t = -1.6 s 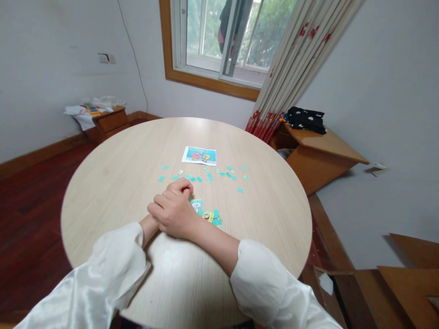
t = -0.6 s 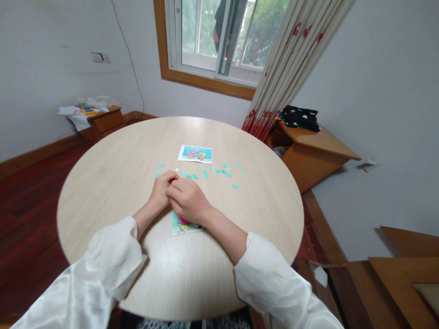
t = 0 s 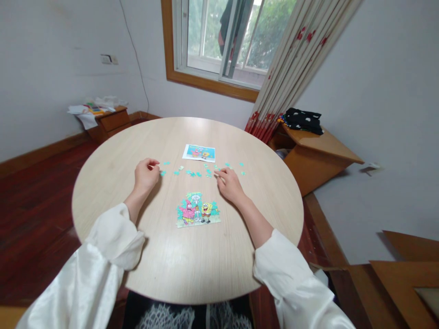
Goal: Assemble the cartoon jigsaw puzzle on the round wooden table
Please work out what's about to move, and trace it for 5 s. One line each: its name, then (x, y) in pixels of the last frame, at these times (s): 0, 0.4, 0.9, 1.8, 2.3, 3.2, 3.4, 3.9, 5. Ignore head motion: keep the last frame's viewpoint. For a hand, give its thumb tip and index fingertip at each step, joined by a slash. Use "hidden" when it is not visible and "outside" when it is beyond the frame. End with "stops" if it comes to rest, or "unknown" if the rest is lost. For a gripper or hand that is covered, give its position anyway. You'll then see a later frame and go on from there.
teal jigsaw piece: (176, 173) (176, 173) (176, 173) (179, 175) (195, 181) (199, 194) stops
left hand: (157, 168)/(159, 165) (161, 166)/(162, 165) (159, 168)/(162, 167) (175, 176)/(179, 175) (193, 181)/(193, 181) (200, 194)/(194, 194) (200, 199)/(194, 196) (199, 198)/(194, 197) (166, 167)/(169, 169)
right hand: (220, 178)/(213, 174) (213, 181)/(210, 180) (218, 181)/(212, 181) (219, 179)/(212, 179) (207, 180)/(201, 177) (206, 196)/(207, 196) (206, 198)/(206, 198) (205, 198)/(205, 201) (220, 179)/(217, 181)

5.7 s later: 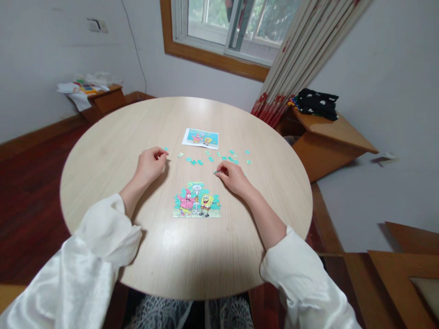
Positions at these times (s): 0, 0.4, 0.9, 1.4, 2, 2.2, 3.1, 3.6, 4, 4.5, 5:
teal and yellow jigsaw piece: (248, 162) (248, 162) (248, 162) (248, 162) (248, 162) (248, 162) (248, 162) (249, 164) (211, 180) (219, 170) (217, 172)
left hand: (164, 156)/(169, 157) (164, 156)/(169, 157) (164, 156)/(169, 157) (152, 153)/(156, 152) (154, 153)/(155, 155) (154, 153)/(154, 155) (155, 154)/(157, 153) (156, 153)/(160, 153) (185, 166)/(185, 168) (195, 186)/(195, 187) (193, 187)/(195, 188)
right hand: (217, 173)/(217, 173) (213, 173)/(208, 172) (213, 174)/(208, 174) (216, 175)/(209, 176) (214, 175)/(212, 175) (214, 176)/(212, 175) (256, 162)/(251, 159) (245, 164)/(247, 163) (209, 177)/(207, 176) (220, 167)/(220, 169) (219, 169)/(215, 169)

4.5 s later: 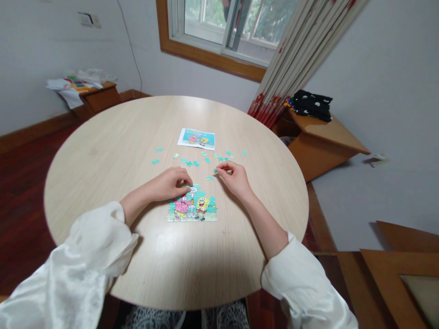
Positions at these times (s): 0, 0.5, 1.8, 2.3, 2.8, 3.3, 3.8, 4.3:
teal and yellow jigsaw piece: (215, 172) (214, 174) (206, 184) (207, 185) (209, 186) (209, 187) (211, 187) hidden
left hand: (190, 188)/(191, 189) (189, 190)/(191, 190) (188, 183)/(187, 185) (188, 183)/(187, 185) (187, 181)/(187, 185) (183, 172)/(185, 175) (165, 154)/(167, 156) (148, 147)/(150, 148)
right hand: (217, 169)/(216, 171) (215, 171)/(211, 171) (207, 182)/(204, 184) (206, 183)/(205, 184) (211, 179)/(208, 181) (207, 190)/(207, 188) (209, 191)/(210, 189) (208, 179)/(208, 176)

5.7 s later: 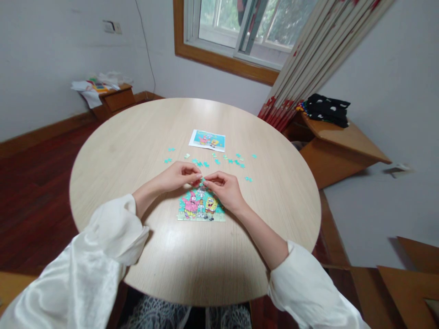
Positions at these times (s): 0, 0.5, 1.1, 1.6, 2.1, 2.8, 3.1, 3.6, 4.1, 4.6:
green-teal jigsaw piece: (202, 180) (200, 178) (198, 182) (195, 183) (195, 186) stops
left hand: (202, 178)/(201, 182) (198, 179)/(200, 177) (192, 181)/(191, 182) (191, 183)/(191, 184) (188, 186)/(187, 187) (189, 187)/(186, 187) (188, 187)/(186, 187) (192, 187)/(186, 186) (193, 187)/(187, 187) (191, 190)/(187, 188)
right hand: (200, 182)/(203, 182) (202, 179)/(203, 177) (206, 185)/(200, 186) (206, 187)/(200, 188) (204, 188)/(200, 190) (204, 188)/(199, 190) (204, 188)/(200, 191) (204, 188)/(200, 191) (204, 188)/(200, 191) (202, 192)/(198, 191)

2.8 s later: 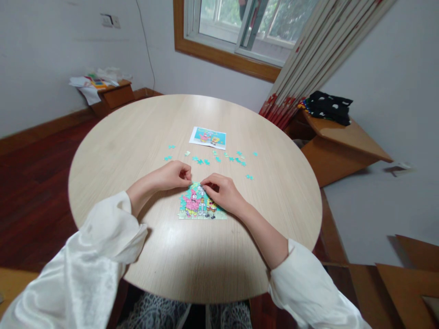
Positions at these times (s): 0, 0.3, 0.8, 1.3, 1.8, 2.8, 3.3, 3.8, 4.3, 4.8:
green-teal jigsaw piece: (195, 185) (195, 184) (195, 184) (195, 184) (194, 185) (193, 184) (192, 184) (193, 184) (183, 162) (186, 169)
left hand: (188, 185)/(186, 184) (188, 185)/(186, 185) (192, 185)/(186, 184) (193, 184)/(186, 184) (190, 187)/(187, 185) (191, 184)/(190, 184) (192, 184)/(190, 184) (193, 182)/(189, 182) (184, 158)/(186, 156) (185, 168)/(187, 167)
right hand: (204, 186)/(199, 188) (204, 186)/(199, 188) (204, 186)/(200, 188) (204, 186)/(200, 189) (202, 190)/(198, 189) (198, 192)/(191, 187) (198, 192)/(191, 190) (194, 197)/(188, 195) (231, 161)/(224, 159) (226, 189)/(226, 184)

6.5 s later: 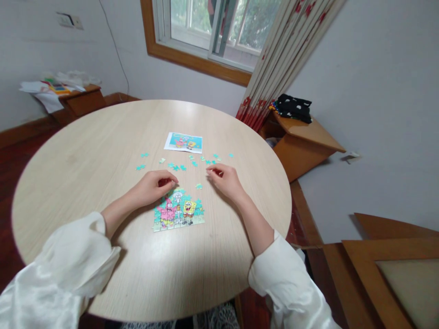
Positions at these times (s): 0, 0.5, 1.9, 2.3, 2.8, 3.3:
pale green jigsaw piece: (218, 159) (217, 159) (210, 215) (207, 219) stops
left hand: (175, 183)/(178, 187) (163, 169)/(166, 171) (191, 211)/(196, 215) (187, 222)/(199, 222) stops
right hand: (209, 171)/(206, 172) (218, 160)/(218, 158) (210, 219)/(204, 211) (206, 222)/(205, 215) (206, 224)/(204, 217) (206, 223)/(202, 217)

